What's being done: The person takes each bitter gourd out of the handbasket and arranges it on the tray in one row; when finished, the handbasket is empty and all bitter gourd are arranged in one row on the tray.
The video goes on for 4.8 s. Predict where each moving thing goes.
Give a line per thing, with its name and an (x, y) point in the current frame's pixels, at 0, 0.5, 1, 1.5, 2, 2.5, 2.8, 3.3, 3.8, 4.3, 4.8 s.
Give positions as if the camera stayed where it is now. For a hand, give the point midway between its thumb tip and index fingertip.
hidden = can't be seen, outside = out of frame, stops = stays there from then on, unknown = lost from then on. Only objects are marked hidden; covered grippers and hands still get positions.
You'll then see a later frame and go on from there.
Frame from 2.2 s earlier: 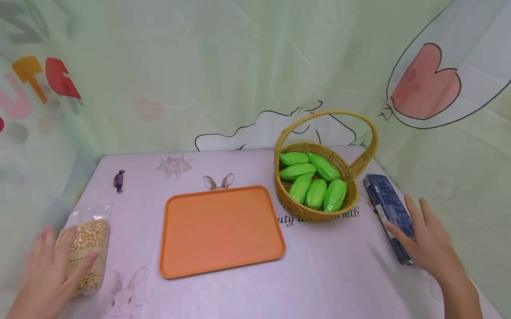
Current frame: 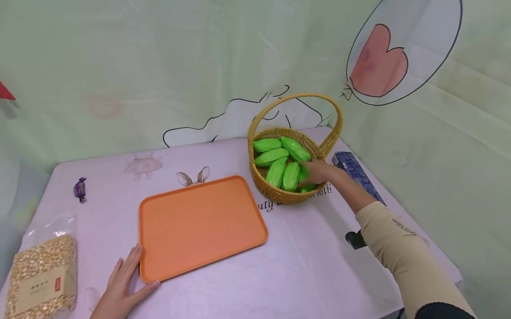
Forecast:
green bitter gourd: (305, 178) (305, 178) (305, 177) (308, 173) (311, 169) (302, 168) (293, 171) (265, 178) (231, 186) (200, 193) (165, 206)
right hand: (310, 173) (310, 174) (310, 173) (313, 168) (317, 162) (308, 162) (299, 164) (272, 173) (236, 181) (204, 188) (169, 201)

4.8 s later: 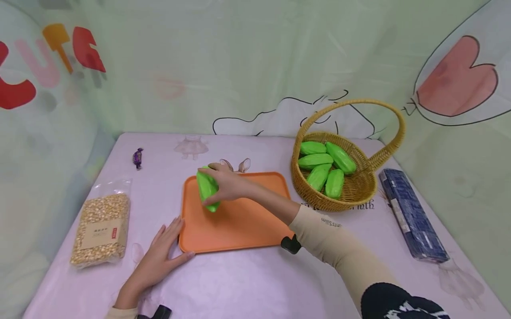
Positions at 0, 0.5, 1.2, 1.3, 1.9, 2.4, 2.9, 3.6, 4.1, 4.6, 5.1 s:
green bitter gourd: (208, 190) (195, 191) stops
right hand: (213, 186) (201, 187) (197, 187) (197, 188) (195, 187) (196, 183) (199, 185) (201, 185) (250, 169) (320, 166) (337, 174)

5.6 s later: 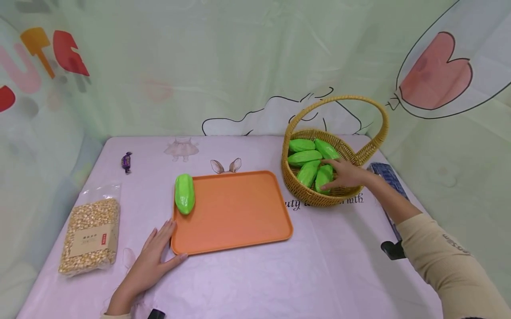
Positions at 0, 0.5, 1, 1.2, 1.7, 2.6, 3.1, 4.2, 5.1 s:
green bitter gourd: (324, 178) (323, 179) (323, 180) (322, 180) (322, 179) (327, 177) (319, 174) (288, 172) (263, 177)

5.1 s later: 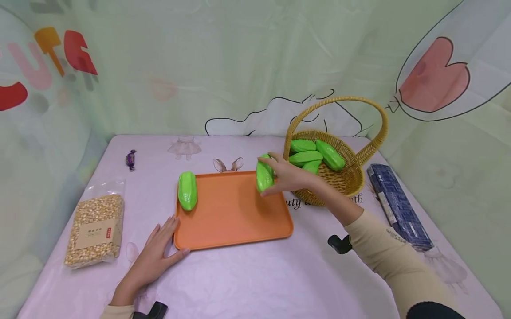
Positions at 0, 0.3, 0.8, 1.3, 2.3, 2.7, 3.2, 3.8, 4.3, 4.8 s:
green bitter gourd: (265, 175) (250, 177) (229, 180) (217, 185) (207, 188) stops
right hand: (271, 176) (256, 178) (235, 182) (224, 188) (213, 190) (212, 190) (211, 191) (223, 184) (262, 170) (299, 166)

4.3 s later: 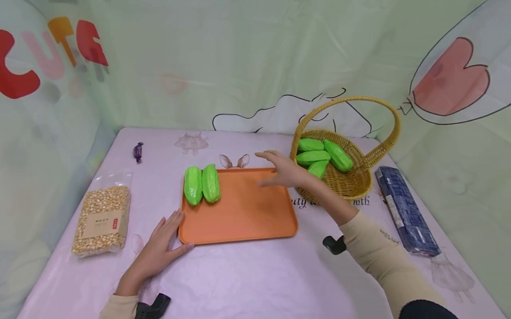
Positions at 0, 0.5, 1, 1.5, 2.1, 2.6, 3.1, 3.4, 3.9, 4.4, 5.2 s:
green bitter gourd: (317, 169) (317, 169) (317, 169) (315, 172) (315, 173) (315, 174) (318, 173) (323, 173) (327, 171) (323, 169) (304, 172)
right hand: (268, 169) (306, 166) (321, 170) (326, 171) (323, 172) (323, 173) (326, 173) (331, 170) (336, 168) (332, 167) (312, 171)

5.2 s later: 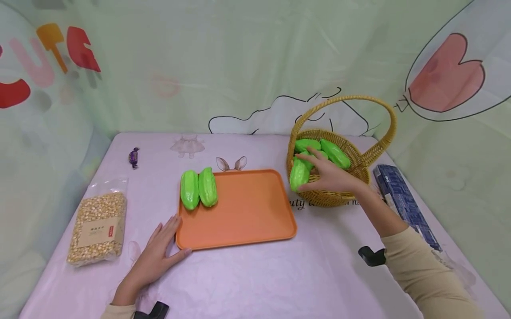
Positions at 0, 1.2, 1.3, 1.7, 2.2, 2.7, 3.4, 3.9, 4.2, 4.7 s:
green bitter gourd: (300, 173) (254, 181) (251, 181) (237, 184) (228, 187) stops
right hand: (309, 172) (263, 181) (259, 181) (245, 185) (235, 188) (233, 188) (232, 186) (235, 183) (256, 173) (298, 162)

